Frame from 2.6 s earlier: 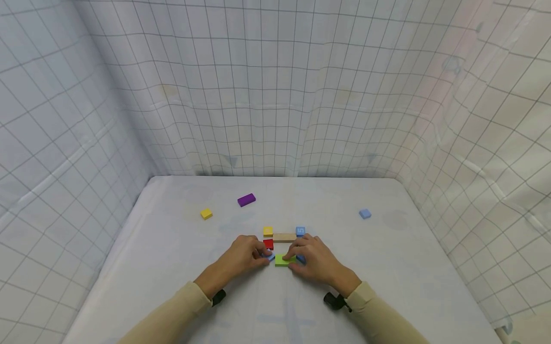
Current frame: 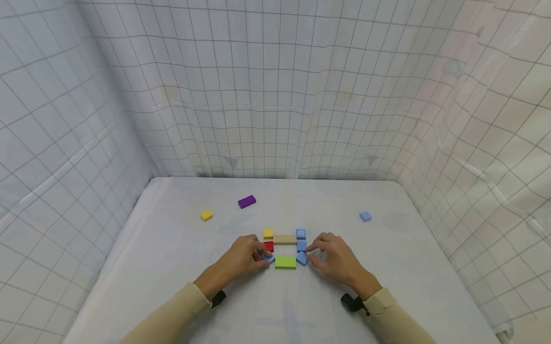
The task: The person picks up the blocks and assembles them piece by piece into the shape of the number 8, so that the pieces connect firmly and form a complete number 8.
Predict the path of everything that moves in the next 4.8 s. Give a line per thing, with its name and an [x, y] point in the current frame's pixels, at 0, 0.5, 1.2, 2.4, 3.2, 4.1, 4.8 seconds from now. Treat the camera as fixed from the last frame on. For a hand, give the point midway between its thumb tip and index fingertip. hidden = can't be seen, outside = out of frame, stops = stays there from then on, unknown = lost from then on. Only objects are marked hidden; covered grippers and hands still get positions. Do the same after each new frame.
light blue square block: [365, 216] [365, 216] hidden [366, 220] [362, 218] [342, 218] [319, 221]
left hand: [260, 262] [263, 261] [256, 234] stops
right hand: [299, 256] [310, 246] [336, 227] [352, 220] [354, 218] [334, 219] [311, 222]

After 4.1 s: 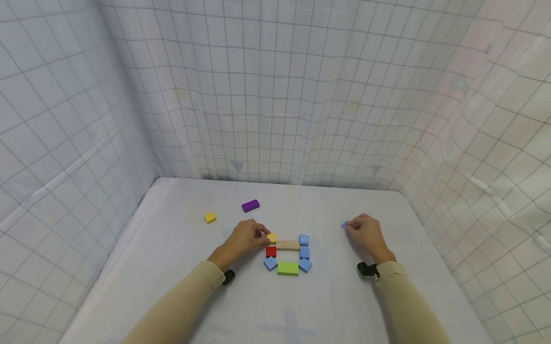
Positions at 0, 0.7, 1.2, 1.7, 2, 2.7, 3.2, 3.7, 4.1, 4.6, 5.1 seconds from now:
light blue square block: [346, 226] [323, 227] [312, 228] [307, 229] stops
right hand: [337, 226] [314, 228] [304, 230] [300, 228] [298, 228] stops

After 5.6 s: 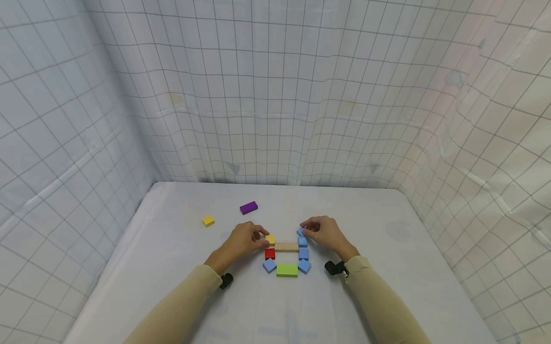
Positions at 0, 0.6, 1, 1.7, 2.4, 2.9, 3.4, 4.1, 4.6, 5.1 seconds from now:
yellow square block: [208, 221] [208, 221] [208, 221] [208, 221] [208, 220] [210, 220] [213, 221] [222, 223] [230, 224] [241, 224]
left hand: [259, 240] [254, 235] [229, 223] [200, 216] [200, 221] [201, 222] [204, 222] [213, 224] [222, 225] [232, 224]

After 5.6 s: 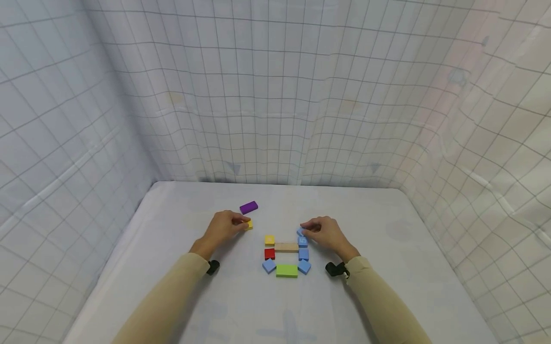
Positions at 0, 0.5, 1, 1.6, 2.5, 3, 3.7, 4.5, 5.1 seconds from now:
yellow square block: [249, 225] [255, 224] [259, 225] [266, 226] [272, 230] stops
left hand: [239, 224] [246, 224] [250, 224] [257, 226] [262, 228] stops

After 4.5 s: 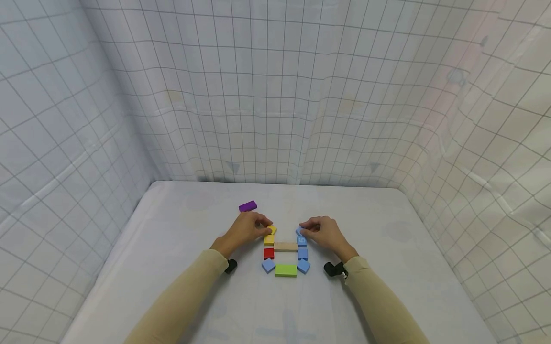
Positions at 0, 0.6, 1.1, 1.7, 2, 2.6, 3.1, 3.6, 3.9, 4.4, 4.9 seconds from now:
purple rectangular block: [248, 206] [248, 206] [248, 206] [248, 206] [248, 206] [254, 208] [262, 211] [272, 215] [277, 216] [284, 220] [285, 223]
left hand: [263, 229] [263, 229] [260, 224] [241, 204] [239, 207] [246, 210] [253, 212] [262, 215] [267, 215] [273, 218] [276, 221]

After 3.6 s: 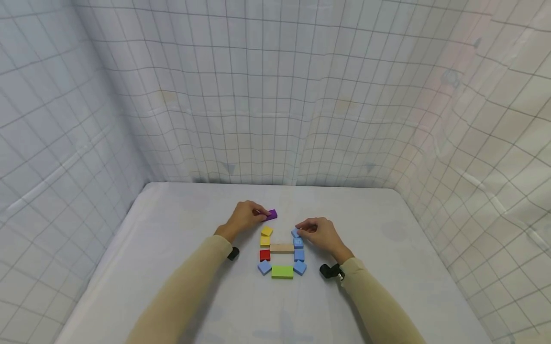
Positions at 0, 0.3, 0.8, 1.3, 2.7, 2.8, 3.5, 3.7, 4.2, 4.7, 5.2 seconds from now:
purple rectangular block: [269, 216] [273, 217] [280, 221] [282, 224] stops
left hand: [258, 216] [263, 216] [270, 219] [272, 222] [273, 225] [273, 225] [263, 221] [260, 223] [259, 226] stops

